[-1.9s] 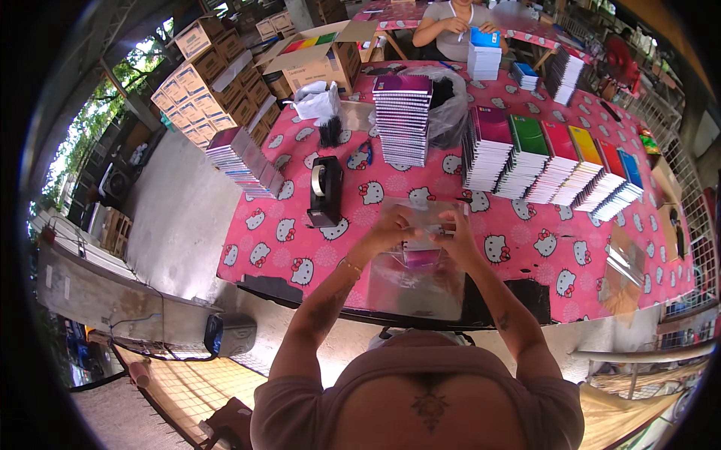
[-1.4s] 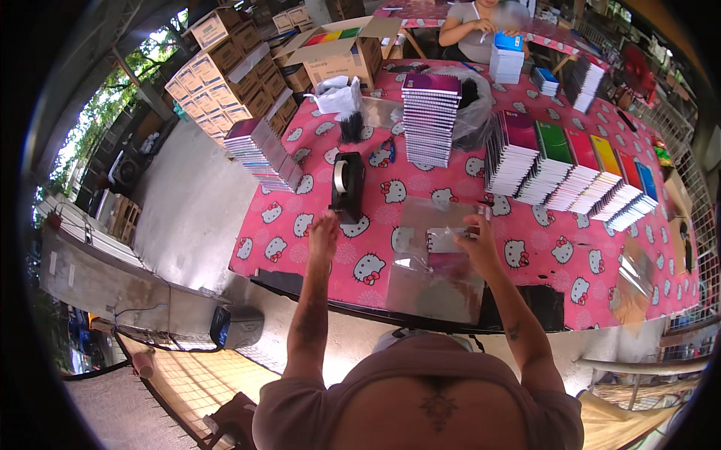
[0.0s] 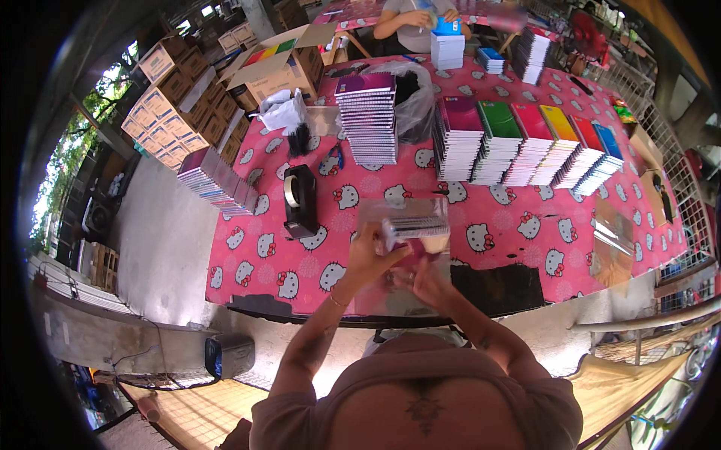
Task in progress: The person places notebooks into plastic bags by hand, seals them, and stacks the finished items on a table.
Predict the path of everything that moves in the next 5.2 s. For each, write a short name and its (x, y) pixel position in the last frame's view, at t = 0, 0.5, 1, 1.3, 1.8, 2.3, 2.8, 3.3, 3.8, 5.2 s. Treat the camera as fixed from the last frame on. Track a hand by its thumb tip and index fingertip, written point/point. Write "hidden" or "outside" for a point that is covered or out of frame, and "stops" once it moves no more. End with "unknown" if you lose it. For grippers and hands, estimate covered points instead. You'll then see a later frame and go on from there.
plastic-wrapped notebook bundle: (416, 236) (408, 258) (402, 259) (399, 262) (405, 257) (406, 261) (408, 256) (410, 263) (408, 255) (405, 256)
left hand: (404, 255)/(387, 228) (359, 235)/(359, 228) (297, 232)/(298, 232) (324, 237)/(325, 229) (379, 249)/(385, 244) (415, 243)/(411, 215) (406, 256)/(408, 243) (400, 267)/(400, 242) (403, 247)/(400, 243) (378, 236)/(372, 234)
right hand: (413, 270)/(403, 257) (423, 238)/(421, 224) (394, 274)/(396, 258) (390, 267)/(393, 246) (421, 270)/(429, 238) (411, 282)/(406, 259) (407, 241)/(403, 224) (418, 260)/(413, 245) (411, 252)/(415, 232) (413, 247)/(419, 234)

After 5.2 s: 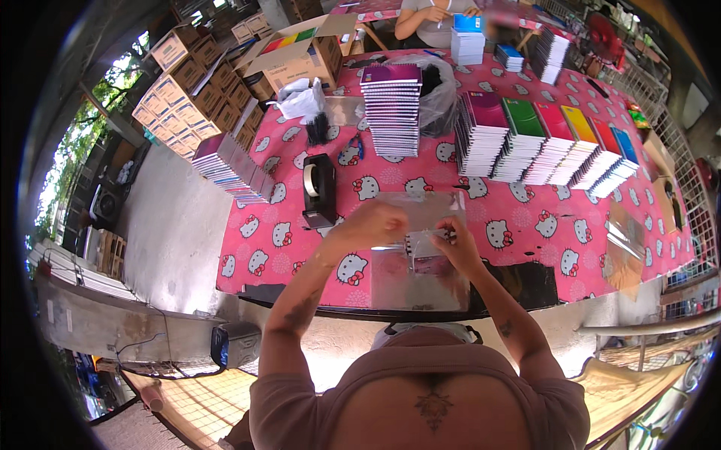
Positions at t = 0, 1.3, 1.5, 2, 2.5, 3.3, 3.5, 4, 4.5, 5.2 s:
plastic-wrapped notebook bundle: (428, 249) (246, 145) (185, 140) (206, 135) stops
red spiral notebook: hidden hidden hidden hidden (604, 134) (573, 258) (578, 257) (578, 257) hidden hidden
yellow spiral notebook: hidden hidden hidden hidden (579, 124) (579, 124) (579, 124) (564, 248) stops
pink spiral notebook: hidden hidden hidden hidden (554, 121) (554, 121) (554, 121) (596, 232) (641, 242) (641, 242)
green spiral notebook: hidden hidden hidden hidden (524, 117) (524, 117) (524, 117) (524, 117) (548, 118) (619, 257)
left hand: (402, 227)/(395, 225) (255, 160)/(242, 158) (194, 136)/(201, 155) (227, 146)/(231, 155) (567, 201)/(566, 188) (563, 236)/(551, 237) (567, 191)/(559, 185) (574, 220)/(566, 219) (526, 144)/(535, 126) (585, 172)/(584, 162)
right hand: (435, 240)/(441, 227) (446, 240)/(453, 218) (464, 250)/(468, 238) (495, 264)/(499, 255) (600, 193)/(613, 174) (565, 249)/(564, 240) (586, 170)/(591, 149) (561, 260)/(560, 249) (564, 161)/(564, 147) (596, 169)/(601, 149)

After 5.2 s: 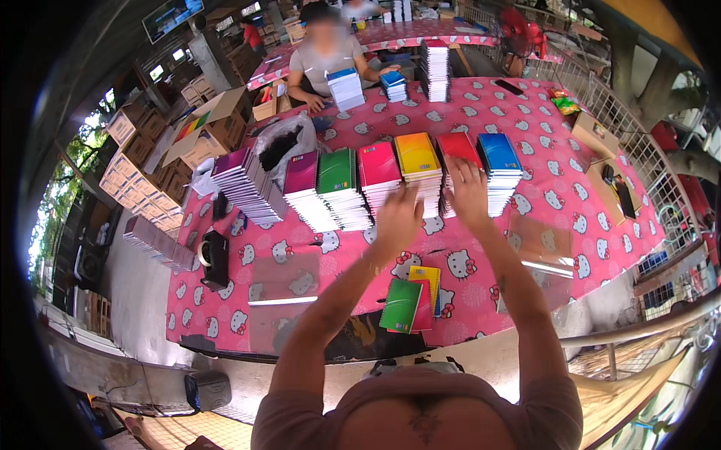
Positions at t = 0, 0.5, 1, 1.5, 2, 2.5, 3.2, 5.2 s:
green spiral notebook: (400, 305) (400, 305) (400, 305) (400, 305) (400, 305) (385, 342) hidden hidden
yellow spiral notebook: (416, 153) (403, 291) (405, 298) (397, 306) (397, 306) hidden hidden hidden
red spiral notebook: (457, 151) (417, 303) (426, 300) hidden hidden hidden hidden hidden
purple spiral notebook: hidden hidden hidden (428, 274) (421, 298) (413, 298) hidden hidden
purple spiral notebook: (301, 172) (301, 172) (301, 172) (427, 264) (361, 226) (301, 176) stops
bundle of assorted notebooks: hidden hidden hidden hidden hidden (414, 301) (293, 328) (280, 296)
clear plastic wrapper: hidden hidden hidden hidden hidden hidden (266, 301) (281, 335)
left hand: (421, 204)/(416, 193) (380, 313)/(387, 298) (374, 266)/(356, 243) (391, 279)/(400, 265) (350, 276)/(354, 260) (401, 300)/(398, 283) (294, 343)/(278, 314) (266, 285)/(263, 292)
right hand: (449, 192)/(447, 167) (433, 288)/(428, 282) (429, 288)/(440, 270) (434, 266)/(427, 262) (429, 289)/(439, 280) (413, 291)/(418, 283) (293, 342)/(299, 301) (313, 337)/(304, 321)

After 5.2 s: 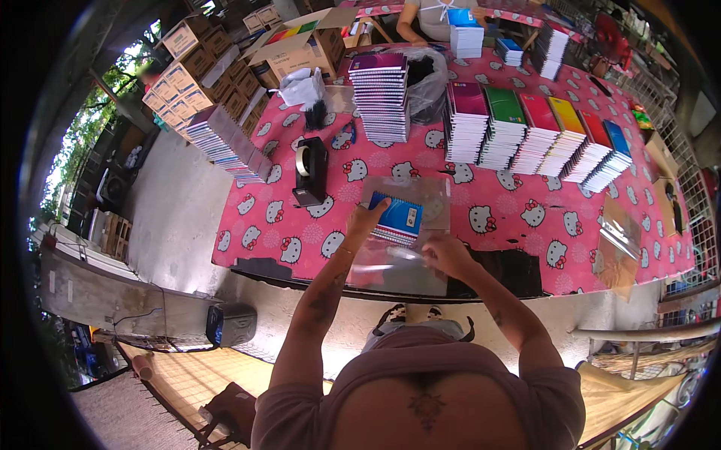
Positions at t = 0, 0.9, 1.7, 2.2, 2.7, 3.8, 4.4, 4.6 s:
bundle of assorted notebooks: (394, 218) (403, 224) (405, 223) stops
clear plastic wrapper: (391, 261) (403, 236) (403, 233) (407, 221) (410, 215) (404, 221) stops
left hand: (390, 201)/(373, 211) (376, 204)/(375, 224) (372, 229)/(370, 227) (400, 189)/(398, 186) (407, 190)/(408, 182) (375, 224)/(380, 211) (306, 199)/(309, 200) (296, 206)/(296, 208)
right hand: (429, 268)/(422, 249) (432, 227)/(431, 223) (441, 239)/(445, 228) (391, 259)/(397, 235) (397, 258)/(396, 235) (416, 243)/(415, 227) stops

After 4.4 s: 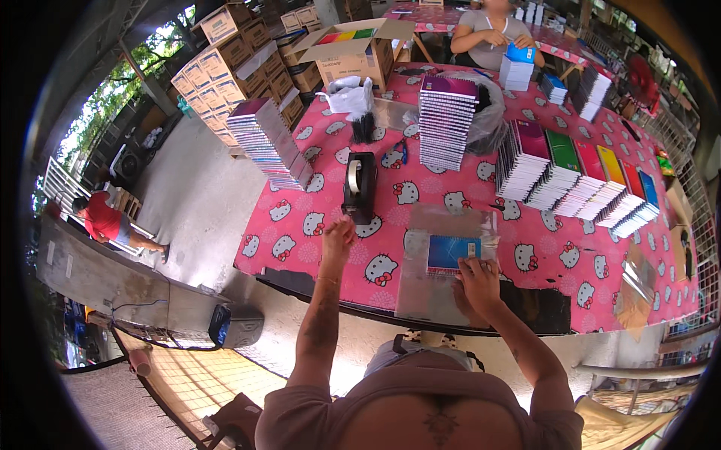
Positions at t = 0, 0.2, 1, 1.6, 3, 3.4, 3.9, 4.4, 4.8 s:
left hand: (347, 218)/(349, 219) (334, 223)/(332, 225) (455, 277)/(446, 267) (361, 219)/(354, 208) (449, 238)/(456, 235) (454, 229)/(454, 206) (447, 261)/(451, 233) (452, 247)/(447, 238) (454, 234)/(449, 227)
right hand: (460, 277)/(462, 262) (459, 277)/(461, 262) (450, 249)/(452, 239) (470, 262)/(465, 244) (464, 277)/(466, 248) (461, 257)/(462, 238) (461, 263)/(461, 240) (457, 255)/(458, 241) (458, 245)/(464, 225)

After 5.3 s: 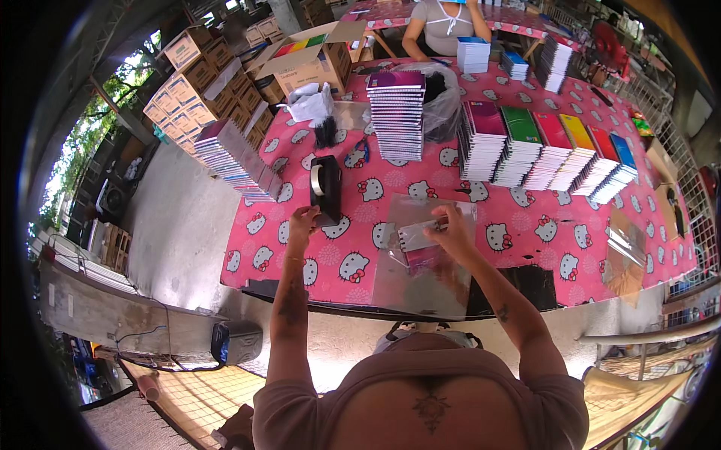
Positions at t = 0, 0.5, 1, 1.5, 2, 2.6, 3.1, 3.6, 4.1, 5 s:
bundle of assorted notebooks: (421, 242) (420, 242) (417, 243) (422, 242) (429, 248) (428, 252) (429, 257) (428, 256) (430, 258) (433, 261)
clear plastic wrapper: (418, 242) (416, 242) (415, 242) (422, 242) (428, 241) (427, 247) (429, 251) (428, 252) (430, 256) (433, 257)
left hand: (315, 208)/(312, 209) (299, 218)/(295, 219) (409, 227)/(407, 223) (432, 251)/(424, 216) (412, 252)/(403, 227) (314, 207)/(316, 208) (311, 222)/(309, 218) (402, 245)/(409, 241) (433, 240)/(443, 229) (424, 261)/(429, 245)
right hand: (425, 231)/(434, 213) (426, 232)/(436, 215) (424, 232)/(436, 217) (439, 253)/(432, 252) (432, 263)/(432, 235) (415, 267)/(419, 250) (413, 261)/(417, 244) (430, 260)/(438, 232) (431, 282)/(427, 258) (439, 261)/(436, 239)

